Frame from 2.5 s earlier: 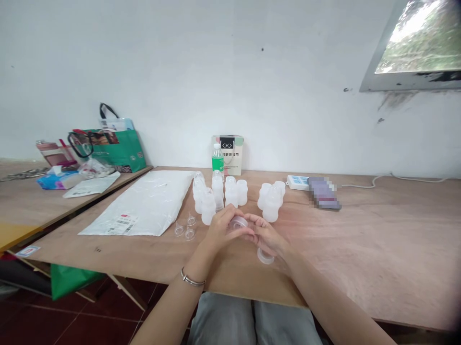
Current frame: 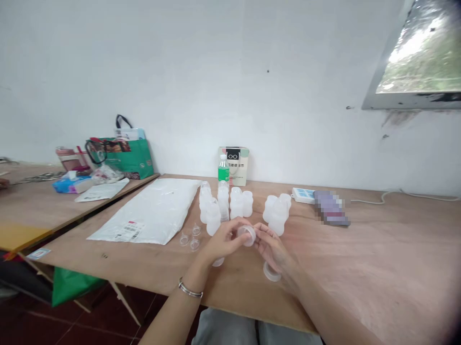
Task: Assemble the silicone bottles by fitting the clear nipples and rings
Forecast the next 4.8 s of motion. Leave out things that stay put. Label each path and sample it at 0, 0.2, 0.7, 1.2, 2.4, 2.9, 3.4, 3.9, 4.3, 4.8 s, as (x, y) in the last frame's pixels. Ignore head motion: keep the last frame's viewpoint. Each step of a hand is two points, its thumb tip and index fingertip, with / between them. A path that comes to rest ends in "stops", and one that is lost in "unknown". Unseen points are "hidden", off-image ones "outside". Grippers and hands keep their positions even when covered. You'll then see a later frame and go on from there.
clear ring with nipple: (246, 235) (247, 237) (251, 234) (249, 235) (240, 222) (233, 217) (242, 223) (241, 224) (241, 225) (245, 228)
frosted silicone bottle: (277, 222) (277, 222) (277, 222) (277, 222) hidden (268, 232) (263, 235) (266, 234) (265, 236) (270, 242)
left hand: (252, 237)/(252, 230) (254, 236)/(252, 233) (256, 250)/(260, 227) (251, 235)/(257, 228) (234, 213)/(241, 216) (236, 223)/(228, 196) (246, 230)/(245, 216) (249, 228)/(246, 219) (250, 234)/(250, 217) (251, 240)/(253, 220)

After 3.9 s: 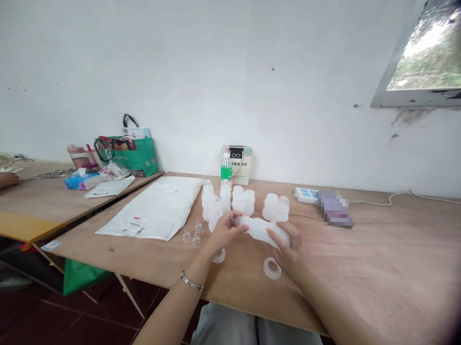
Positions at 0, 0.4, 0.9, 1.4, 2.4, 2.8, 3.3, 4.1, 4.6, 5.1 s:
clear ring with nipple: (241, 222) (241, 223) (245, 226) (245, 225) (250, 223) (254, 220) (246, 227) (248, 222) (248, 225) (234, 215)
frosted silicone bottle: (267, 233) (265, 235) (270, 240) (269, 240) (273, 235) (275, 233) (267, 238) (270, 236) (268, 240) (248, 240)
left hand: (249, 226)/(246, 218) (250, 232)/(251, 216) (250, 238)/(253, 219) (249, 232)/(249, 222) (251, 237)/(246, 205) (249, 230)/(244, 209) (254, 242)/(249, 218) (250, 238)/(248, 211) (250, 234)/(254, 219) (235, 217)/(240, 207)
right hand: (272, 240)/(267, 231) (267, 242)/(271, 227) (271, 246)/(272, 232) (269, 248)/(271, 236) (283, 232)/(277, 229) (284, 229)/(277, 229) (275, 231)/(270, 231) (275, 230)/(269, 230) (275, 233)/(265, 237) (354, 224)/(352, 218)

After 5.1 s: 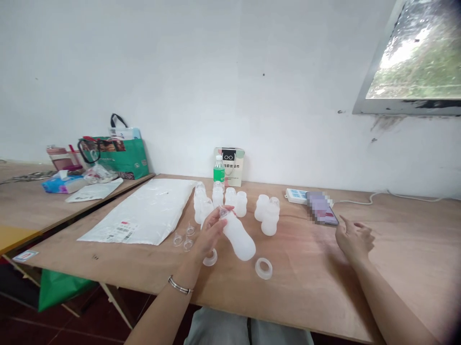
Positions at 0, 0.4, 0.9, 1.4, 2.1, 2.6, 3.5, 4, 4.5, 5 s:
clear ring with nipple: (226, 217) (226, 216) (226, 216) (227, 216) (234, 220) (259, 213) (250, 218) stops
frosted silicone bottle: (240, 241) (234, 243) (234, 243) (234, 243) (244, 239) (257, 236) (249, 233) stops
left hand: (227, 218)/(232, 208) (226, 218)/(232, 206) (227, 219)/(233, 206) (228, 219)/(233, 206) (235, 227)/(236, 212) (230, 225)/(234, 207) (224, 270)/(228, 249) (225, 211)/(226, 207) unknown
right hand: (340, 222)/(338, 216) (330, 228)/(334, 222) (327, 228)/(336, 222) (326, 228)/(337, 224) (238, 251)/(243, 228) (252, 230)/(251, 220) (244, 233)/(251, 214) (243, 233)/(249, 215) stops

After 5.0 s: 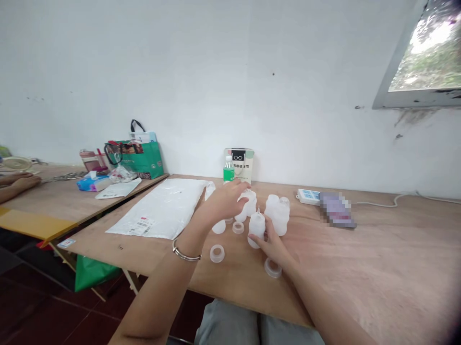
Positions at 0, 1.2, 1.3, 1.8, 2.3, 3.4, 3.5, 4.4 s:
clear ring with nipple: (258, 218) (256, 222) (255, 221) (255, 219) (280, 211) (284, 206) stops
frosted silicone bottle: (256, 234) (254, 236) (253, 235) (253, 235) (279, 225) (281, 220) stops
frosted silicone bottle: (272, 207) (272, 207) (272, 207) (272, 207) (272, 207) (263, 214) (264, 218) (261, 227)
capped baby bottle: (282, 212) (282, 212) (282, 212) (282, 212) (295, 216) stops
clear dome cap: (247, 196) (256, 214) (256, 213) (255, 211) (281, 204) (285, 200) stops
left hand: (245, 197)/(250, 188) (261, 234)/(258, 207) (260, 234)/(258, 206) (259, 236)/(253, 201) (282, 229)/(275, 208) (264, 208)/(260, 211) (267, 212)/(262, 215) (208, 234)/(209, 232)
right hand: (251, 234)/(256, 215) (252, 238)/(251, 220) (251, 240)/(250, 221) (279, 221)/(297, 210) (289, 221)/(296, 213) (297, 227)/(299, 221) (267, 228)/(272, 215) (255, 232)/(261, 223)

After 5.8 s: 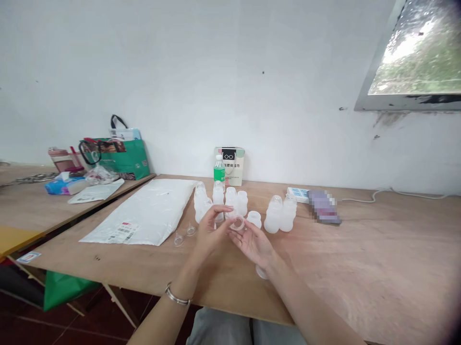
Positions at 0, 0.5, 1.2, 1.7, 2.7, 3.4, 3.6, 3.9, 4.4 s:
frosted silicone bottle: (254, 221) (254, 221) (254, 221) (254, 221) (254, 221) (252, 228) (250, 230) (254, 228) (253, 232)
translucent screw ring: (236, 222) (237, 225) (241, 235) (248, 247) (243, 245) (238, 219) (242, 204) (246, 214) (243, 217)
clear silicone nipple: (228, 217) (235, 225) (241, 234) (247, 246) (244, 244) (238, 216) (243, 201) (244, 209) (241, 213)
left hand: (232, 217)/(230, 212) (240, 234)/(237, 226) (242, 242)/(241, 228) (252, 253)/(250, 235) (251, 249)/(249, 234) (240, 226)/(233, 214) (244, 210)/(240, 198) (248, 219)/(240, 211) (247, 225)/(242, 211)
right hand: (242, 218)/(235, 218) (243, 224)/(234, 222) (243, 232)/(240, 232) (248, 241)/(245, 246) (249, 242)/(247, 248) (248, 236)/(256, 217) (247, 234)/(249, 221) (248, 235)/(250, 217) (246, 239)/(249, 220)

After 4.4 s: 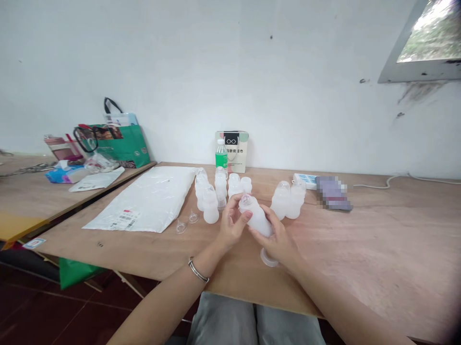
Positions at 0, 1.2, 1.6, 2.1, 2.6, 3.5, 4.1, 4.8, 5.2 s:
frosted silicone bottle: (259, 219) (266, 231) (263, 226) (258, 234) (269, 239) (273, 229) (270, 237) (265, 242) (266, 244)
translucent screw ring: (248, 204) (265, 210) (257, 207) (248, 212) (256, 212) (273, 204) (267, 211) (259, 217) (262, 218)
clear silicone nipple: (246, 199) (265, 200) (255, 198) (245, 206) (252, 204) (273, 193) (266, 201) (257, 206) (261, 207)
clear dome cap: hidden hidden hidden hidden hidden (221, 175) (222, 172) (255, 204) (260, 206)
left hand: (253, 213)/(247, 198) (243, 206)/(246, 192) (247, 212)/(248, 198) (250, 223)/(253, 197) (257, 218)/(253, 214) (235, 196)/(235, 198) (227, 189)/(231, 180) (258, 210)/(263, 198) (267, 232)/(265, 194)
right hand: (251, 227)/(254, 207) (258, 234)/(261, 211) (255, 233)/(259, 210) (252, 236)/(251, 215) (272, 234)/(252, 229) (275, 210)/(268, 211) (269, 212)/(265, 216) (256, 224)/(254, 215) (262, 232)/(257, 208)

